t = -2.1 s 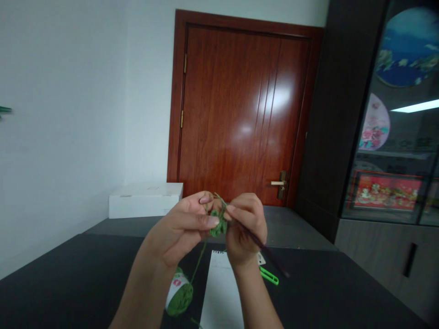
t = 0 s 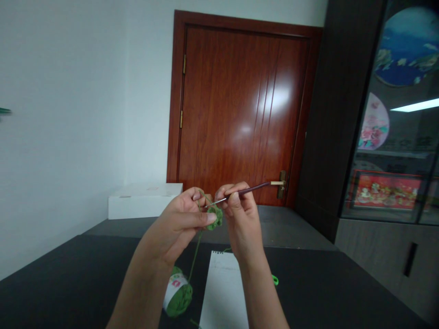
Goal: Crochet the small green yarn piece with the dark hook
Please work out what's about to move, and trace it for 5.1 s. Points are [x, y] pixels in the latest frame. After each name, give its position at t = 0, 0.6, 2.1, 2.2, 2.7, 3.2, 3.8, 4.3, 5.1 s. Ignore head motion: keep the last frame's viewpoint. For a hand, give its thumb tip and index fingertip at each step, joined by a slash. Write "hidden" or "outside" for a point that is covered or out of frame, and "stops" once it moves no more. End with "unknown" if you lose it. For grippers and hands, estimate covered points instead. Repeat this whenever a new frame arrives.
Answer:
dark-handled crochet hook: [240, 193] [249, 191] [245, 225] [244, 218] [240, 216] [244, 227] [257, 196] [226, 198] [235, 197]
small green crochet piece: [215, 218] [215, 214] [209, 208] [210, 207] [205, 203] [211, 205] [212, 208] [202, 198] [207, 202]
left hand: [219, 219]/[201, 202] [217, 212]/[199, 211] [218, 211]/[199, 211] [218, 212]/[200, 213] [217, 206]/[213, 180] [216, 206]/[214, 180] [220, 204]/[215, 179] [217, 199]/[207, 177] [223, 212]/[211, 171]
right hand: [232, 192]/[231, 199] [242, 192]/[239, 196] [220, 210]/[215, 213] [219, 208]/[216, 209] [216, 207]/[212, 208] [216, 209]/[218, 212] [241, 194]/[236, 200] [222, 193]/[222, 203] [231, 194]/[230, 199]

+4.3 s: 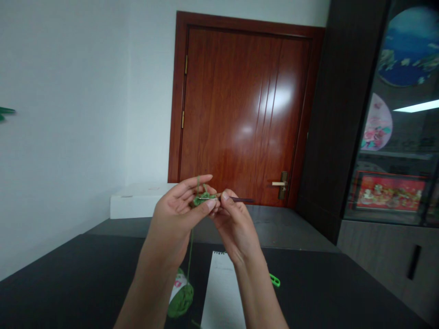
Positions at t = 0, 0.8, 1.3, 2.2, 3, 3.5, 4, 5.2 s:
dark-handled crochet hook: [228, 199] [238, 198] [245, 194] [236, 192] [233, 204] hidden hidden [241, 308]
small green crochet piece: [204, 199] [210, 204] [213, 206] [214, 202] [218, 209] [215, 235] [226, 294] [226, 298]
left hand: [219, 201]/[209, 178] [226, 214]/[213, 172] [224, 217]/[217, 173] [228, 211]/[220, 179] [224, 211]/[224, 198] [220, 236]/[218, 220] [226, 265]/[227, 257] [220, 254]/[220, 248]
right hand: [224, 194]/[224, 204] [233, 196]/[232, 200] [243, 191]/[239, 197] [231, 190]/[228, 201] [225, 197]/[234, 202] [223, 220]/[224, 228] unknown

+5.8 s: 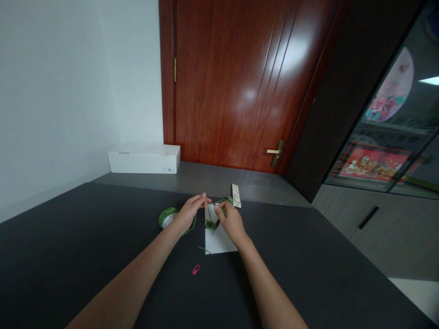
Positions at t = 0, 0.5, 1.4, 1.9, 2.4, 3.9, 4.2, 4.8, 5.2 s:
dark-handled crochet hook: [216, 225] [216, 225] [216, 225] [216, 225] [216, 225] [223, 202] [235, 197] [221, 206] [219, 207]
small green crochet piece: [211, 225] [211, 225] [211, 225] [211, 225] [211, 225] [207, 200] [206, 202] stops
bright green thread snips: [222, 208] [218, 211] [220, 210] [215, 210] [235, 210] [246, 218] stops
left hand: [208, 195]/[210, 194] [213, 199]/[214, 200] [207, 195]/[208, 208] [207, 194]/[205, 210] [190, 187]/[191, 192] [207, 203]/[208, 203] stops
right hand: [217, 206]/[218, 208] [213, 211]/[216, 212] [215, 210]/[219, 211] [210, 210]/[214, 209] [231, 210]/[235, 210] [226, 201]/[223, 204] [242, 192]/[238, 200] [213, 207]/[213, 208] [213, 205]/[216, 214]

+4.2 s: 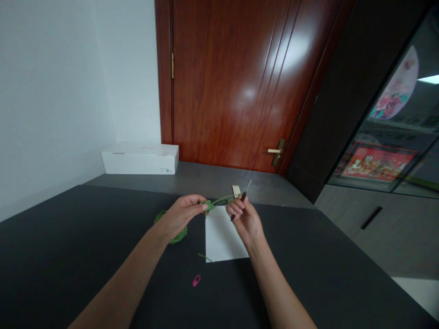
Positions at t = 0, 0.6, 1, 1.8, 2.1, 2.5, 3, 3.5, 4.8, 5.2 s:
dark-handled crochet hook: [241, 201] [225, 211] [223, 213] [226, 210] [227, 207] [220, 212] stops
left hand: [209, 206]/[210, 207] [212, 207]/[210, 211] [211, 206]/[209, 209] [213, 211]/[217, 210] [211, 205]/[207, 206] [206, 205]/[202, 204] [206, 207]/[203, 207] [206, 207]/[210, 209] [217, 217]/[210, 209] [208, 203]/[206, 211]
right hand: [247, 195]/[242, 203] [215, 212]/[215, 212] [215, 210]/[218, 218] [216, 208]/[216, 215] [227, 207]/[218, 206] [221, 211]/[211, 215] [221, 212]/[211, 216] [221, 212]/[213, 220] [220, 210]/[215, 216] [218, 214]/[212, 221]

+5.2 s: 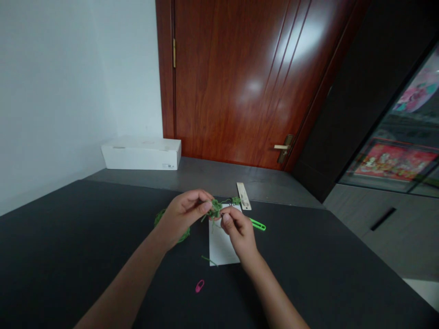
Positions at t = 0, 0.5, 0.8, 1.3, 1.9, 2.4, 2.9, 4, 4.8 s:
dark-handled crochet hook: [224, 216] [226, 212] [223, 213] [223, 215] [222, 216] [224, 215] [222, 223] [264, 209] [228, 230]
small green crochet piece: [215, 208] [217, 209] [215, 210] [211, 212] [206, 213] [205, 215] [207, 225] [205, 215] [214, 211]
left hand: [213, 204]/[211, 213] [212, 200]/[211, 210] [215, 204]/[216, 210] [215, 201]/[218, 205] [215, 201]/[216, 204] [212, 201]/[214, 206] [212, 216]/[211, 213] [212, 207]/[207, 204] [218, 208]/[214, 205]
right hand: [224, 215]/[216, 222] [225, 211]/[220, 224] [219, 214]/[217, 219] [220, 215]/[216, 218] [219, 216]/[215, 221] [223, 214]/[218, 218] [219, 222]/[216, 231] [268, 197]/[256, 211] [214, 216]/[221, 218]

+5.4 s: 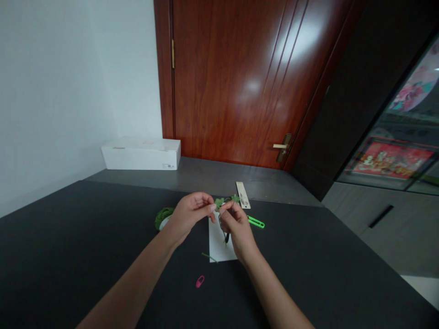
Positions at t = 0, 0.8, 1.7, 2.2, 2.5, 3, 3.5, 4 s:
dark-handled crochet hook: [228, 227] [232, 218] [230, 222] [234, 220] [232, 226] [237, 220] [237, 217] [240, 222]
small green crochet piece: [219, 204] [221, 207] [217, 211] [215, 209] [218, 213] [215, 206] [213, 204] [213, 202]
left hand: [220, 207]/[214, 206] [220, 208]/[214, 200] [220, 215]/[219, 206] [216, 208]/[216, 202] [219, 211]/[220, 206] [215, 200]/[217, 201] [221, 211]/[215, 203] [215, 197]/[213, 200]
right hand: [221, 208]/[223, 213] [221, 207]/[224, 213] [222, 206]/[222, 216] [225, 208]/[227, 214] [230, 204]/[232, 212] [232, 201]/[234, 209] [230, 204]/[229, 209] [228, 205]/[226, 211]

